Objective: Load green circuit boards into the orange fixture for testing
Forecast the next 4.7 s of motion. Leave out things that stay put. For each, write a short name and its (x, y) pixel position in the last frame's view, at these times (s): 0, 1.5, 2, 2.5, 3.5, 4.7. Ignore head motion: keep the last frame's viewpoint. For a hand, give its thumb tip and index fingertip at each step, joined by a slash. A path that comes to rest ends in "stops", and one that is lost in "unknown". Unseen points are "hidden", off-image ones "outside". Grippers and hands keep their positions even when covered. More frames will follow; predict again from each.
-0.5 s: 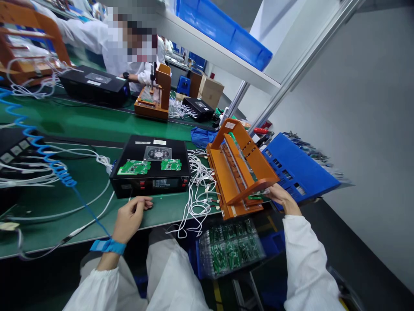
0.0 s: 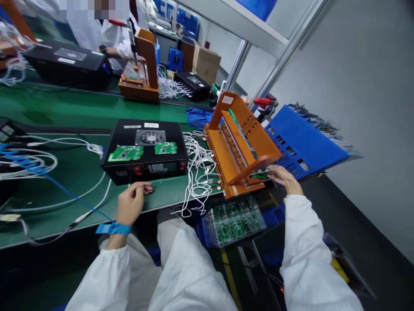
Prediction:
stack of green circuit boards: (260, 175) (262, 175) (285, 184) (196, 211) outside outside
white test cable: (70, 227) (70, 227) (70, 227) (70, 227) (101, 205) (116, 199)
left hand: (143, 184)/(151, 185) (264, 190)/(262, 181) (268, 195)/(262, 188) (210, 218)/(184, 188) outside outside
right hand: (264, 166)/(268, 167) (271, 173)/(271, 174) (292, 188)/(291, 189) (207, 208)/(204, 201) outside/(1, 218) (7, 216)/(9, 216)

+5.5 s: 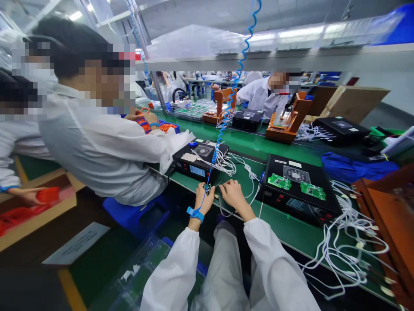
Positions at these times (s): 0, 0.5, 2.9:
stack of green circuit boards: (208, 188) (174, 201) outside
white test cable: (228, 214) (261, 189) (261, 189)
left hand: (212, 187)/(206, 184) (180, 190)/(179, 188) outside
right hand: (220, 185)/(221, 187) (195, 193)/(193, 197) outside

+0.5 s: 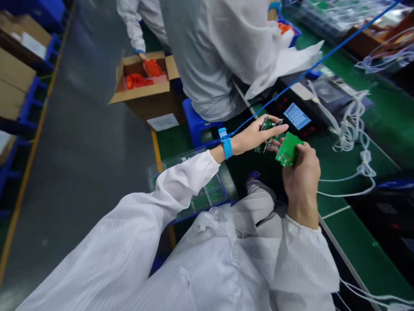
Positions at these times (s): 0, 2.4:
stack of green circuit boards: (268, 135) (181, 209)
left hand: (289, 127)/(283, 124) (266, 274)/(271, 260)
right hand: (302, 143)/(288, 145) (183, 204)/(185, 206)

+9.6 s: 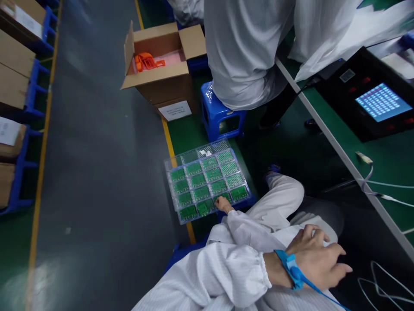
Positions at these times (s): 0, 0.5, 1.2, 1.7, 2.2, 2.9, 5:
clear plastic tray: (204, 173) (204, 173) (204, 173) (204, 173) (205, 173) (204, 177) (240, 183)
left hand: (356, 274)/(346, 253) (342, 276)/(335, 253) (341, 277)/(333, 253) (343, 276)/(335, 255) (337, 270)/(333, 253) (353, 284)/(341, 261) (339, 224)/(332, 215)
right hand: (211, 205)/(213, 204) (203, 210)/(204, 212) (201, 210)/(204, 211) (208, 207)/(211, 208) (217, 202)/(213, 192) (216, 196)/(213, 194) unknown

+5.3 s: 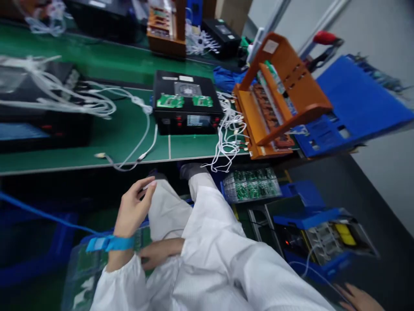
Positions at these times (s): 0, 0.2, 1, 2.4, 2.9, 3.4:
stack of green circuit boards: hidden hidden hidden (263, 190) (267, 187) (263, 180)
left hand: (156, 183)/(156, 178) (174, 170)/(172, 168) (198, 163)/(189, 163) (187, 170)/(185, 168) (185, 177)/(178, 174) (254, 182)/(242, 174)
right hand: (145, 247)/(147, 247) (209, 209)/(205, 211) (265, 194)/(262, 187) (263, 193)/(263, 187) (263, 187)/(266, 182) (260, 179)/(264, 175)

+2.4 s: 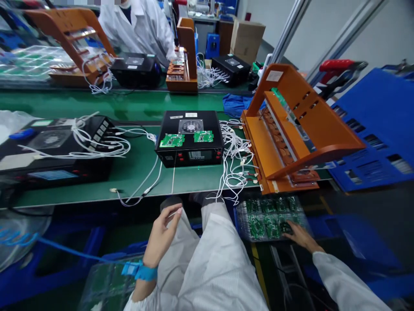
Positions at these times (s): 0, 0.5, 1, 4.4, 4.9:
left hand: (182, 211)/(183, 206) (175, 222)/(174, 214) (258, 234)/(247, 217) unknown
right hand: (285, 233)/(284, 223) (283, 226)/(288, 218) (274, 222)/(280, 215) (277, 116)/(277, 112) (278, 116)/(277, 112)

